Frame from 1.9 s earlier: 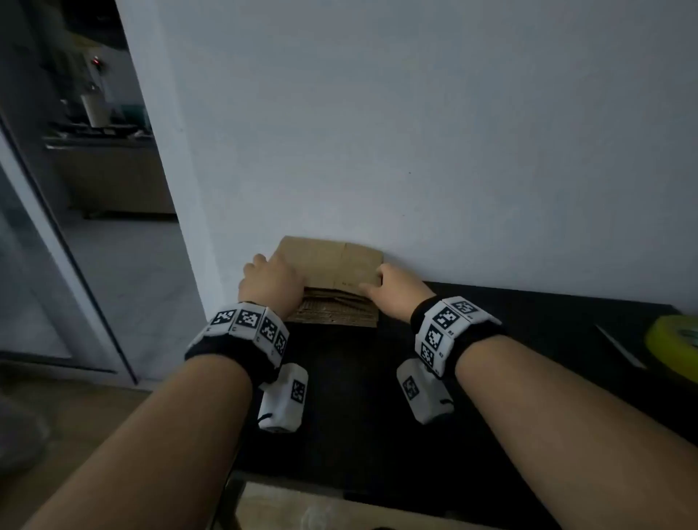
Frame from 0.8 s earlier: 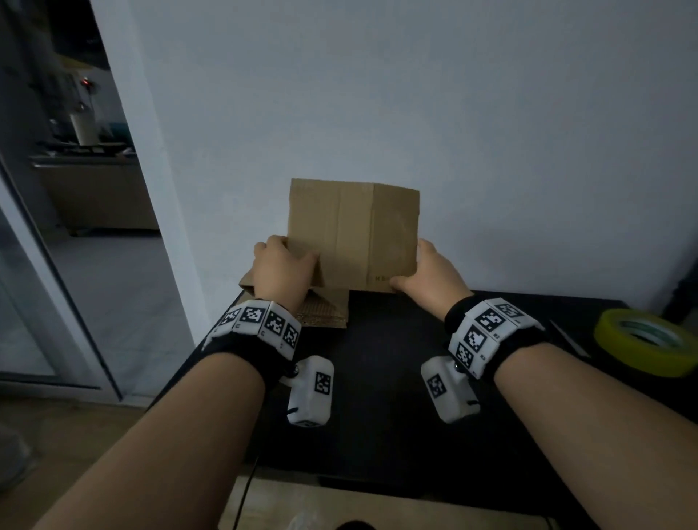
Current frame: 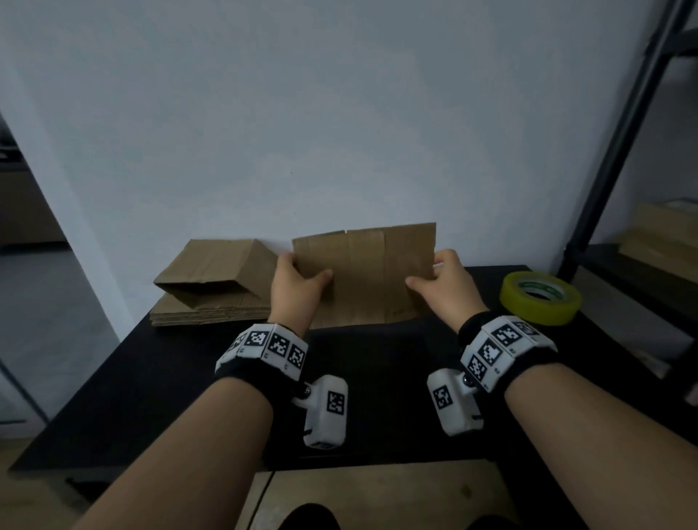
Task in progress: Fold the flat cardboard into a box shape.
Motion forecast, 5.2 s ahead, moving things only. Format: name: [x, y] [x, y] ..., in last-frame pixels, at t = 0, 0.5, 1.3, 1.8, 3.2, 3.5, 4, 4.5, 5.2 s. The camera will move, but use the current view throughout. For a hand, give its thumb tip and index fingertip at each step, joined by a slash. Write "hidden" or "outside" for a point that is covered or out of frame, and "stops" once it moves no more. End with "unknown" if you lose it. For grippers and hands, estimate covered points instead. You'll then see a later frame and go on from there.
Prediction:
small brown cardboard box: [365, 275] [376, 279] [379, 285] [378, 285] [378, 287] [374, 288] stops
left hand: [330, 270]/[303, 257] [324, 234]/[335, 246] [334, 238]/[340, 220] [340, 244]/[361, 238] [333, 240]/[349, 222] [339, 243]/[327, 227] [349, 257]/[355, 254] [349, 259]/[348, 283] [353, 261]/[334, 241]
right hand: [407, 275]/[427, 261] [414, 228]/[437, 234] [418, 235]/[408, 253] [414, 231]/[394, 244] [414, 261]/[403, 262] [416, 262]/[403, 262] [415, 263]/[404, 260] [421, 244]/[409, 260] [407, 255]/[400, 255]

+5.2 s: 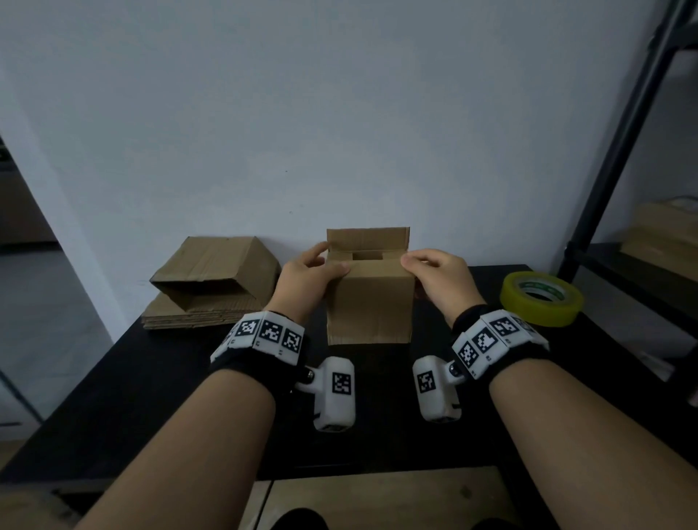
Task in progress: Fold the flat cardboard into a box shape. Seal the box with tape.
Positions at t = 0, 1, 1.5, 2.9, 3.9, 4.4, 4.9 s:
small brown cardboard box: [370, 294] [372, 292] [378, 293] [388, 297] [386, 291] [410, 280] [410, 280]
left hand: [350, 263]/[330, 242] [346, 265]/[337, 238] [358, 247]/[350, 252] [384, 269]/[380, 257] [371, 246]/[371, 237] [426, 216]/[434, 197] [492, 268]/[495, 249]
right hand: [405, 256]/[398, 256] [402, 261]/[397, 237] [399, 249]/[393, 251] [398, 249]/[413, 268] [398, 236]/[394, 257] [458, 259]/[447, 246] [530, 295]/[530, 294]

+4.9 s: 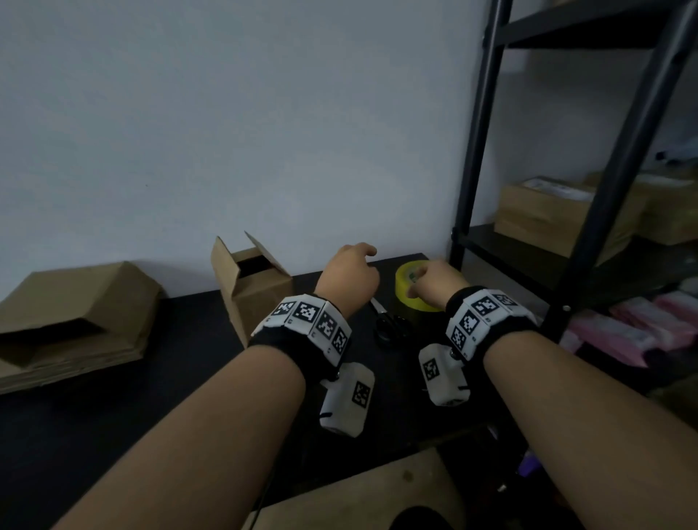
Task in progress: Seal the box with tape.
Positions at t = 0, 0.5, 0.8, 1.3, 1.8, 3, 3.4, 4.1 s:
yellow roll of packing tape: [421, 284] [423, 287] [416, 277] [381, 286] [374, 293] [376, 274] stops
left hand: [368, 266]/[373, 246] [367, 280]/[372, 262] [364, 280]/[369, 267] [358, 267]/[344, 265] [366, 305]/[359, 276] [366, 299]/[368, 275] [366, 312]/[368, 282] [363, 321]/[365, 289]
right hand: [413, 286]/[415, 284] [420, 290]/[422, 288] [421, 275]/[423, 275] [394, 305]/[384, 292] [380, 270]/[373, 280] [378, 312]/[375, 287] [391, 252]/[381, 268] [388, 275]/[383, 275]

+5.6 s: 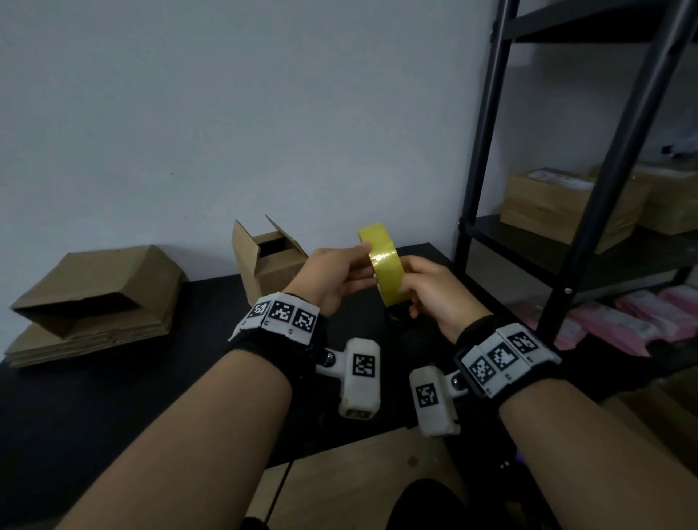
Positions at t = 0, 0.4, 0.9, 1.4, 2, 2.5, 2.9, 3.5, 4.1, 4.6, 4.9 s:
yellow roll of packing tape: [384, 264] [385, 258] [394, 256] [394, 269] [396, 279] [397, 266] [395, 262] [391, 260] [396, 262] [394, 261] [391, 270]
left hand: [370, 248]/[376, 255] [377, 253]/[382, 247] [379, 289]/[388, 263] [385, 265]/[392, 260] [384, 265]/[395, 268] [391, 284]/[395, 266] [392, 292]/[390, 267] [390, 279]/[391, 262] [376, 236]/[378, 234] [366, 255]/[367, 253] [362, 241]/[364, 246]
right hand: [397, 287]/[381, 270] [394, 282]/[382, 259] [399, 273]/[400, 266] [411, 269]/[417, 238] [411, 256]/[409, 237] [421, 231]/[419, 229] [404, 237]/[413, 233] [400, 246]/[392, 250] [394, 245]/[389, 251] [393, 250]/[392, 250] [391, 247]/[389, 257]

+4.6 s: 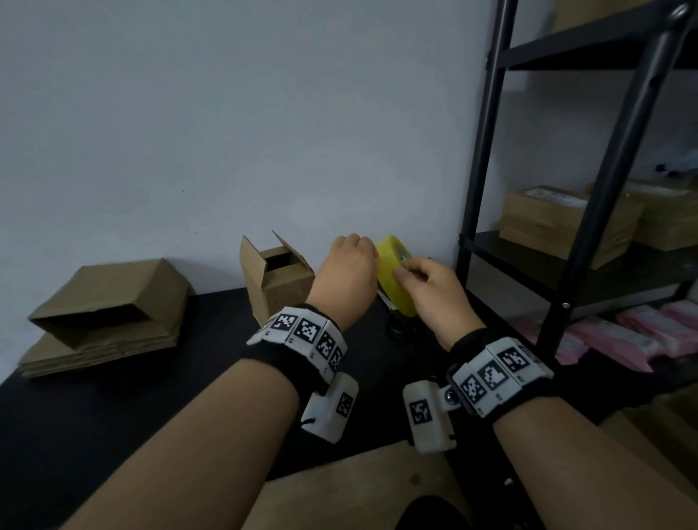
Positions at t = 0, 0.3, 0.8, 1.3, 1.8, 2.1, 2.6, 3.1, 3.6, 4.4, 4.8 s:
small brown cardboard box: [278, 283] [278, 283] [278, 283] [278, 283] [278, 283] [278, 283] [278, 283] [278, 283] [266, 304] stops
yellow roll of packing tape: [396, 275] [392, 285] [394, 303] [393, 305] [391, 304] [390, 302] [386, 311] [380, 321] [362, 313] [328, 313] [326, 310]
left hand: [369, 270]/[370, 269] [365, 256]/[367, 262] [350, 241]/[361, 253] [372, 259]/[375, 266] [370, 238]/[370, 245] [367, 239]/[368, 242] [354, 223]/[355, 230] [343, 228]/[343, 229] [250, 229]/[274, 218] [272, 258]/[287, 252] [275, 265]/[282, 262]
right hand: [395, 266]/[394, 265] [392, 263]/[391, 272] [398, 263]/[396, 285] [395, 258]/[396, 289] [389, 253]/[391, 261] [382, 246]/[379, 251] [373, 250]/[370, 268] [366, 258]/[369, 267] [348, 256]/[350, 263] [296, 264]/[304, 271] [296, 262]/[306, 269]

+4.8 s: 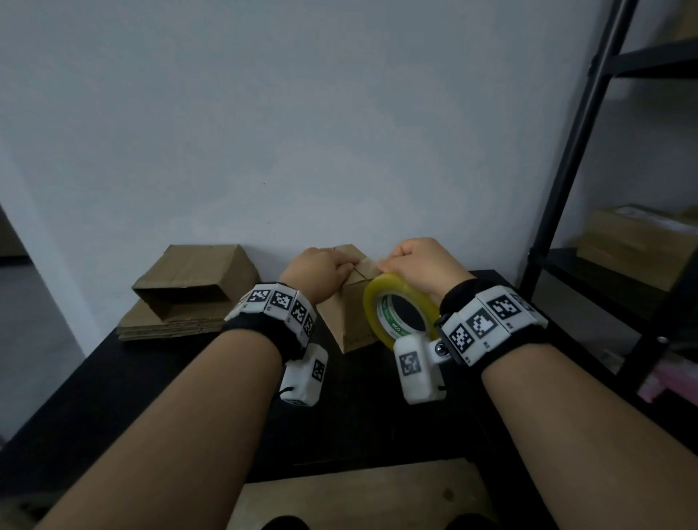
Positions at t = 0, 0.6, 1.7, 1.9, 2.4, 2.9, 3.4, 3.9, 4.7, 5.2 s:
yellow roll of packing tape: [401, 314] [412, 291] [367, 245] [362, 245] [358, 242] [350, 234] [355, 239] stops
left hand: [350, 262]/[355, 261] [336, 270]/[345, 268] [324, 203]/[319, 202] [318, 191]/[314, 202] [304, 207]/[309, 224] [299, 236]/[305, 248] [301, 238]/[307, 252] [307, 256]/[303, 264] [311, 261]/[308, 270] [314, 266]/[309, 266]
right hand: [377, 262]/[384, 270] [387, 236]/[393, 242] [335, 199]/[355, 203] [331, 200]/[353, 202] [334, 179]/[353, 212] [344, 182]/[348, 203] [335, 190]/[356, 202] [337, 178]/[352, 205] [340, 188]/[351, 203] [340, 189]/[350, 204]

